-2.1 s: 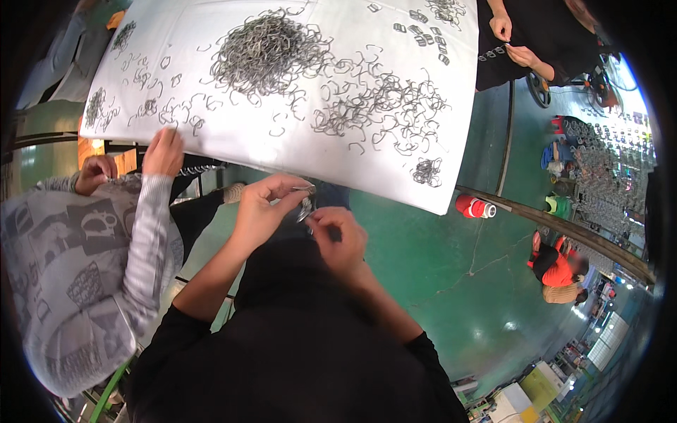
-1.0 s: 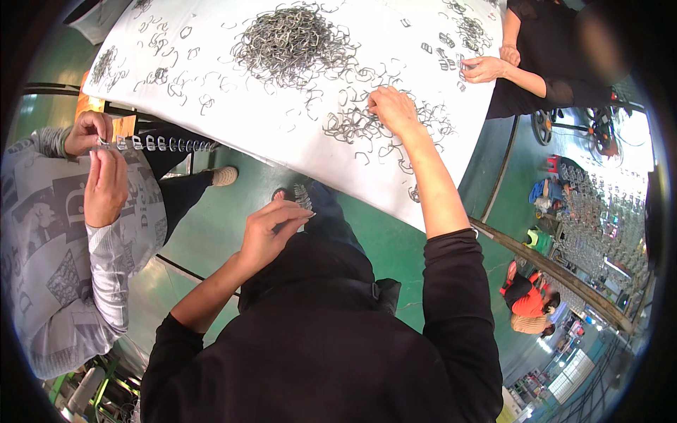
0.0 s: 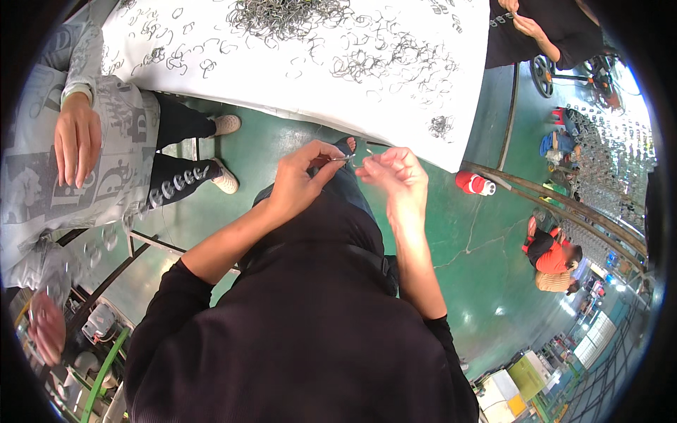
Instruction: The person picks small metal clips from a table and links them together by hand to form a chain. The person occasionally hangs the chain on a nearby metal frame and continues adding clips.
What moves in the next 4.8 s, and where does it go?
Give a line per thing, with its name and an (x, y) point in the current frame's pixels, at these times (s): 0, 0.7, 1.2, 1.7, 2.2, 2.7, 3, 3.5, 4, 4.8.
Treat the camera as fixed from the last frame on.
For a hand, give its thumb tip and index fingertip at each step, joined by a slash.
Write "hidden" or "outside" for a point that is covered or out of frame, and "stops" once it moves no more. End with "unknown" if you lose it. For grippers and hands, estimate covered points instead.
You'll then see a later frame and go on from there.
linked metal chain: (338, 160) (369, 146) (375, 151) (365, 160) (335, 139) (322, 130) (329, 126) (338, 128) (351, 144) (364, 145)
rectangular metal link: outside outside outside (367, 149) (335, 154) (338, 143) (341, 138) (338, 136) (349, 143) hidden
curved wire clip: hidden hidden hidden hidden hidden hidden (386, 44) (391, 85) (363, 144) hidden
left hand: (337, 163)/(338, 155) (392, 19)/(390, 16) (406, 3)/outside (358, 155)/(360, 147) (328, 162)/(334, 154) (329, 159)/(334, 149) (332, 155)/(336, 145) (335, 146)/(340, 137) (344, 149)/(344, 139) (427, 14)/(421, 4)
right hand: (372, 160)/(382, 155) (379, 172)/(387, 173) (371, 181)/(380, 182) (364, 174)/(374, 180) (357, 152)/(366, 145) (389, 40)/(384, 38) (388, 43)/(388, 43) (392, 79)/(395, 75) (366, 149)/(379, 140) (356, 177)/(363, 168)

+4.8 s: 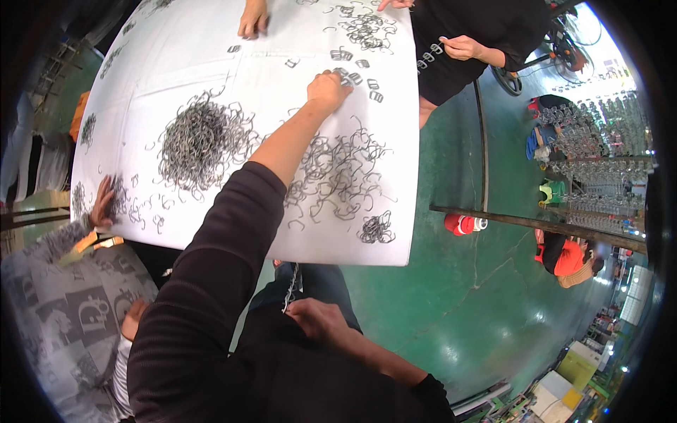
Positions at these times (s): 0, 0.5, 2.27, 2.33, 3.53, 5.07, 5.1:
linked metal chain: (292, 287) (281, 292) (245, 320) (246, 319) (269, 329) (261, 334) (262, 334)
rectangular metal link: (345, 81) (308, 104) (239, 330) (240, 330) (263, 353) (252, 359) (252, 359)
left hand: (346, 90)/(338, 79) (311, 121)/(311, 106) (245, 328)/(240, 325) (244, 331)/(239, 329) (267, 357)/(260, 356) (254, 361)/(248, 360) (254, 360)/(247, 359)
right hand: (291, 316)/(292, 311) (281, 321)/(281, 319) (312, 211)/(314, 198) (312, 201)/(314, 188) (335, 171)/(316, 173) (324, 169)/(314, 169) (325, 172)/(315, 172)

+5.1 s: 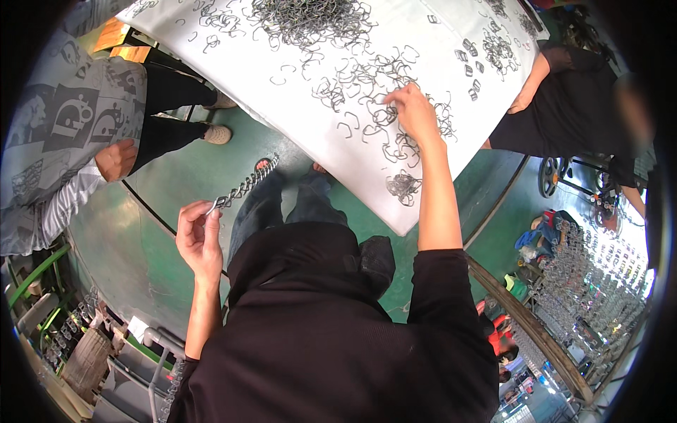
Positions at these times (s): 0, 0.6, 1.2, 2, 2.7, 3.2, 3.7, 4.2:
linked metal chain: (245, 185) (249, 190) (251, 187) (263, 183) (259, 188) (264, 192) (268, 202) (267, 196)
rectangular metal link: (215, 206) (217, 206) (217, 204) (224, 198) (223, 204) (230, 206) (233, 215) (232, 213)
curved wire clip: hidden hidden hidden hidden (401, 116) (420, 128) hidden hidden
left hand: (215, 210)/(210, 203) (217, 212)/(212, 205) (217, 211)/(215, 204) (222, 204)/(219, 198) (222, 211)/(219, 205) (229, 213)/(226, 206) (234, 222)/(229, 215) (232, 220)/(228, 214)
right hand: (396, 99)/(387, 93) (415, 119)/(411, 109) (368, 137)/(368, 132) (414, 122)/(415, 121) (402, 113)/(405, 113) (426, 126)/(425, 121) (398, 124)/(408, 97) (397, 130)/(392, 112)

